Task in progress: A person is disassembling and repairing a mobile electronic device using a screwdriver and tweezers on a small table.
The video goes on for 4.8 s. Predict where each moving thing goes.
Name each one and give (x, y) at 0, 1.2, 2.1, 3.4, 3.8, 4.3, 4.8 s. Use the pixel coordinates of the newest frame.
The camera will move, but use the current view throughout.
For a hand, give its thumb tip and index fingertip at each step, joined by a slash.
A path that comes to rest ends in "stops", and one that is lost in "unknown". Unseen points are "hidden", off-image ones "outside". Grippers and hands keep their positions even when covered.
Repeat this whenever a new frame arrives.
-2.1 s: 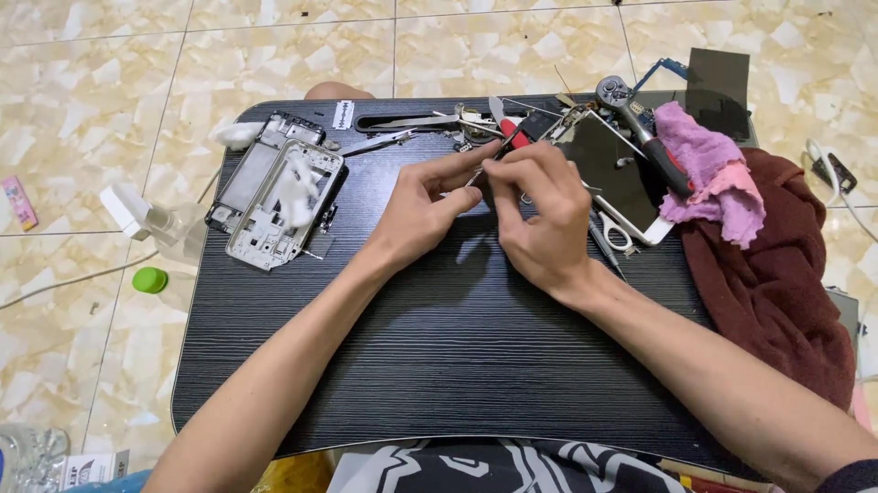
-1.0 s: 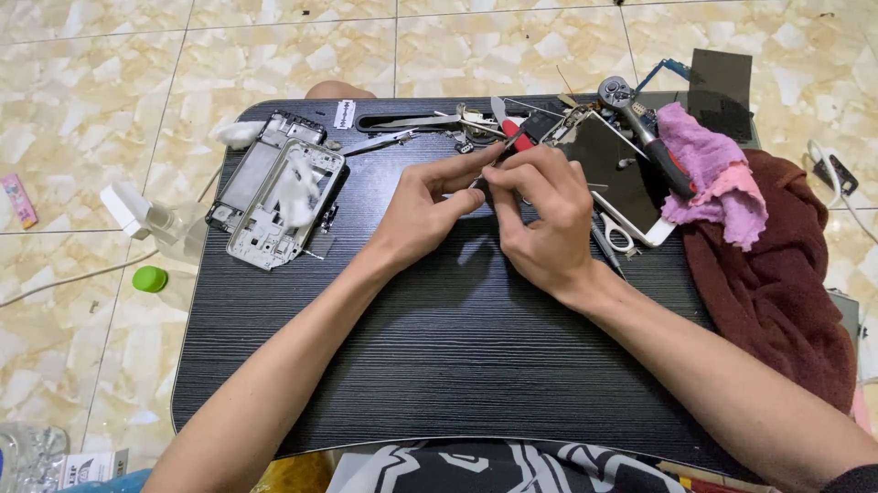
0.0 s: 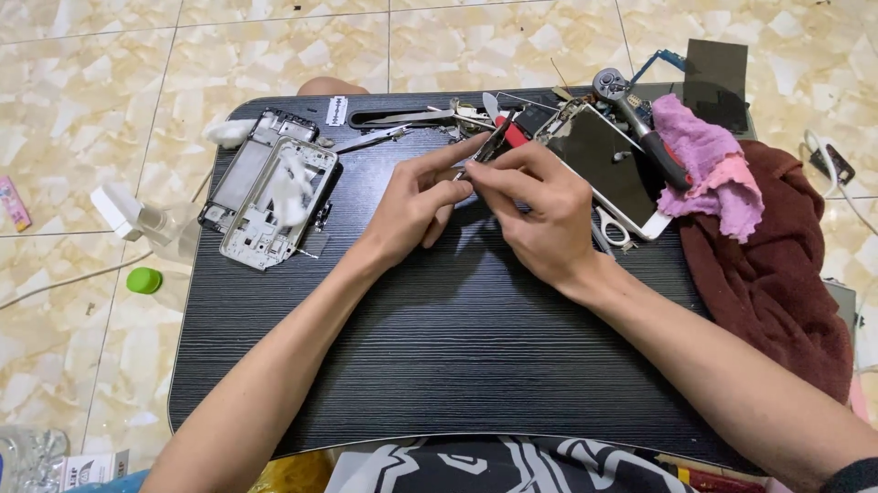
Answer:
thin black smartphone body: (476, 159) (473, 156) (471, 158) (464, 171) stops
small thin white stick: (462, 170) hidden hidden (495, 141) (485, 146) (494, 137) (491, 142)
right hand: (481, 171)/(466, 169) (495, 157)/(488, 155) (488, 166)/(479, 167) (514, 154)/(505, 149) (503, 153)/(498, 160) (511, 144)/(503, 151) (503, 149)/(502, 159)

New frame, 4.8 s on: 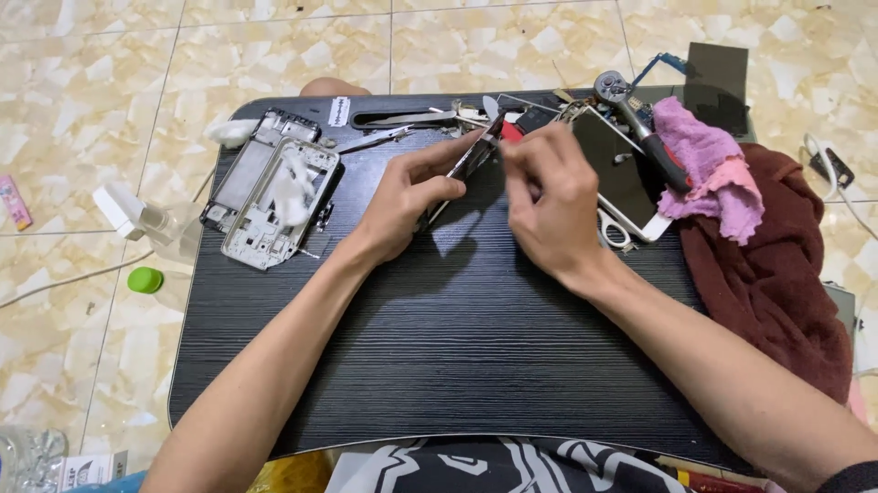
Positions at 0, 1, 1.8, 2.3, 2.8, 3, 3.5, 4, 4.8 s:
thin black smartphone body: (461, 168) (462, 174) (452, 184) (448, 185) (443, 191) (443, 192) (443, 194) (442, 195) (432, 216)
small thin white stick: (494, 141) (488, 144) (481, 150) (478, 152) (465, 163) (468, 162) (485, 151) (494, 140) (479, 152)
left hand: (459, 194)/(477, 132) (471, 189)/(486, 126) (451, 215)/(494, 128) (447, 213)/(489, 137) (445, 206)/(486, 132) (449, 206)/(487, 134) (447, 207)/(488, 139) (447, 209)/(487, 136) (461, 202)/(498, 139)
right hand: (506, 148)/(505, 158) (503, 152)/(499, 161) (499, 160)/(491, 160) (497, 160)/(487, 161) (490, 170)/(476, 172) (494, 168)/(480, 173) (504, 158)/(497, 164) (508, 148)/(506, 160) (491, 158)/(482, 153)

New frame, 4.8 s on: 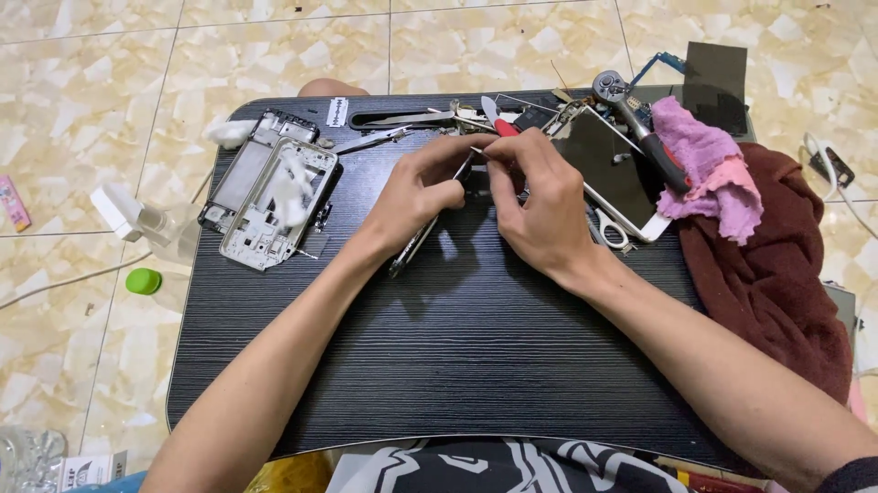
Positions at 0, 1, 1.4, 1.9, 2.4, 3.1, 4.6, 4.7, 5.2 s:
left hand: (461, 202)/(497, 138) (458, 196)/(489, 142) (455, 197)/(485, 140) (454, 200)/(482, 142) stops
right hand: (491, 157)/(482, 152) (482, 160)/(474, 160) (479, 161)/(471, 162) (485, 154)/(474, 155) (481, 162)/(472, 166) (484, 156)/(471, 158) (481, 164)/(470, 168) stops

